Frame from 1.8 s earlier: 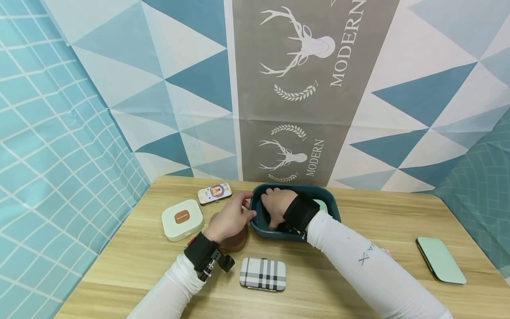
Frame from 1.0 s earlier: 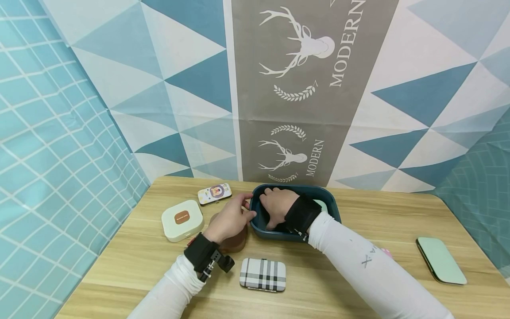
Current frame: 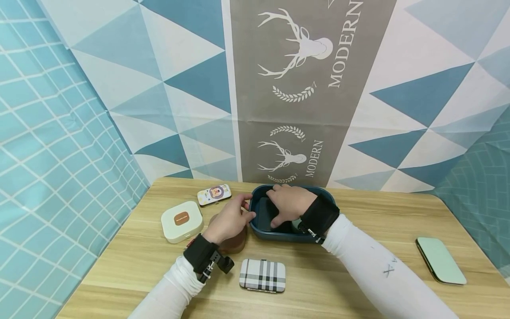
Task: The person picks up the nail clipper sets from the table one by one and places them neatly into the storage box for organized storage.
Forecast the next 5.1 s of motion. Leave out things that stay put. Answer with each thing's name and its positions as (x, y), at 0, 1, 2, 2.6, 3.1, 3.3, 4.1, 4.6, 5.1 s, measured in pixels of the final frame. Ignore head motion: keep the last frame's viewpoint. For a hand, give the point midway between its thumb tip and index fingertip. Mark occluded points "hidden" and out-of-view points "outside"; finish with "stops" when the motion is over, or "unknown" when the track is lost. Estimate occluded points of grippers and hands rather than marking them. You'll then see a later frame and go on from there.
right hand: (265, 212) (277, 201) (294, 198) (299, 201) (305, 202) (307, 202) (321, 204) (333, 204) (350, 206)

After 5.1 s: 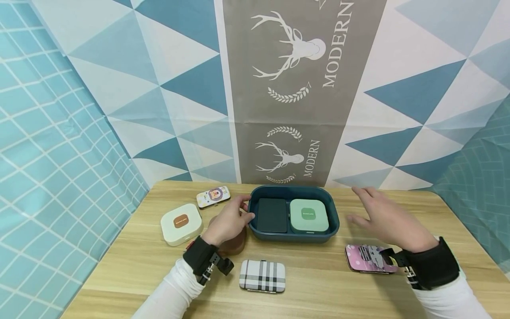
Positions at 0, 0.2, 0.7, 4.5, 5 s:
right hand: (348, 204) (356, 205) (373, 207) unknown

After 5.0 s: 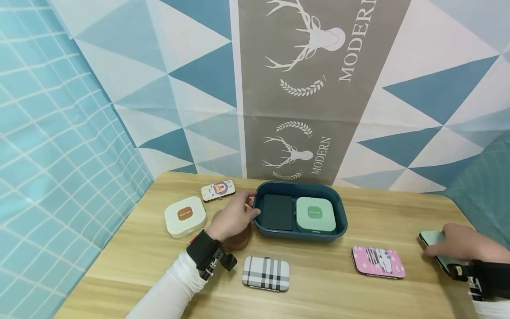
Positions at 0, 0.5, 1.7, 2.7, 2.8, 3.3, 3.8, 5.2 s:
mint green rectangular nail clipper case: hidden (437, 238) (419, 218) (408, 206) (405, 204) (392, 198) (376, 191) (346, 188)

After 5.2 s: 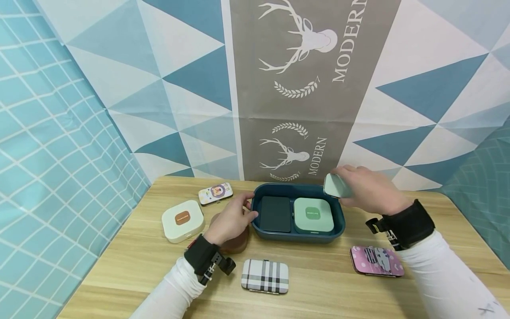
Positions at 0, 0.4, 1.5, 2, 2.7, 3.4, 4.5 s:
mint green rectangular nail clipper case: (343, 188) (332, 188) (318, 193) (316, 194) (312, 197) (312, 201) (312, 201)
right hand: (333, 189) (323, 190) (308, 195) (306, 197) (302, 199) (301, 203) (302, 207)

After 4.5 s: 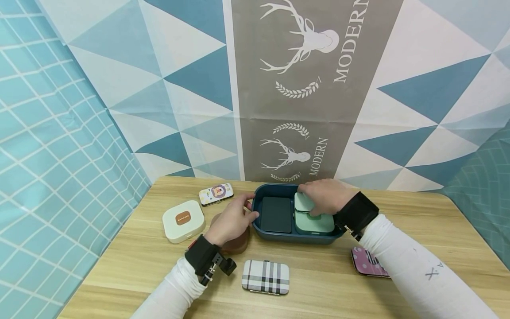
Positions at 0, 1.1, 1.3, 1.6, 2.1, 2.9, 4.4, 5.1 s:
right hand: (303, 208) (303, 209) (303, 209) (304, 210) (304, 209) (309, 208) (348, 213) (357, 232)

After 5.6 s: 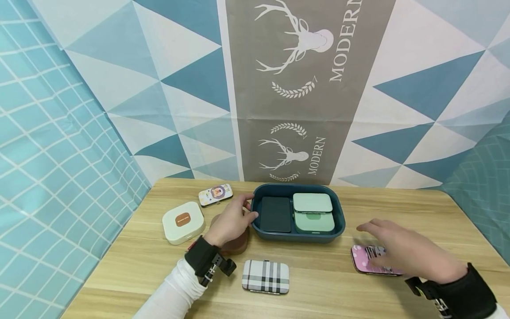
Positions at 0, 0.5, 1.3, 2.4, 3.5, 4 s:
pink cartoon nail clipper case: (376, 261) (375, 260) (375, 259) (375, 257) (381, 244) (375, 235)
right hand: (360, 252) (361, 260) (362, 265) (363, 262) (369, 250) (363, 240)

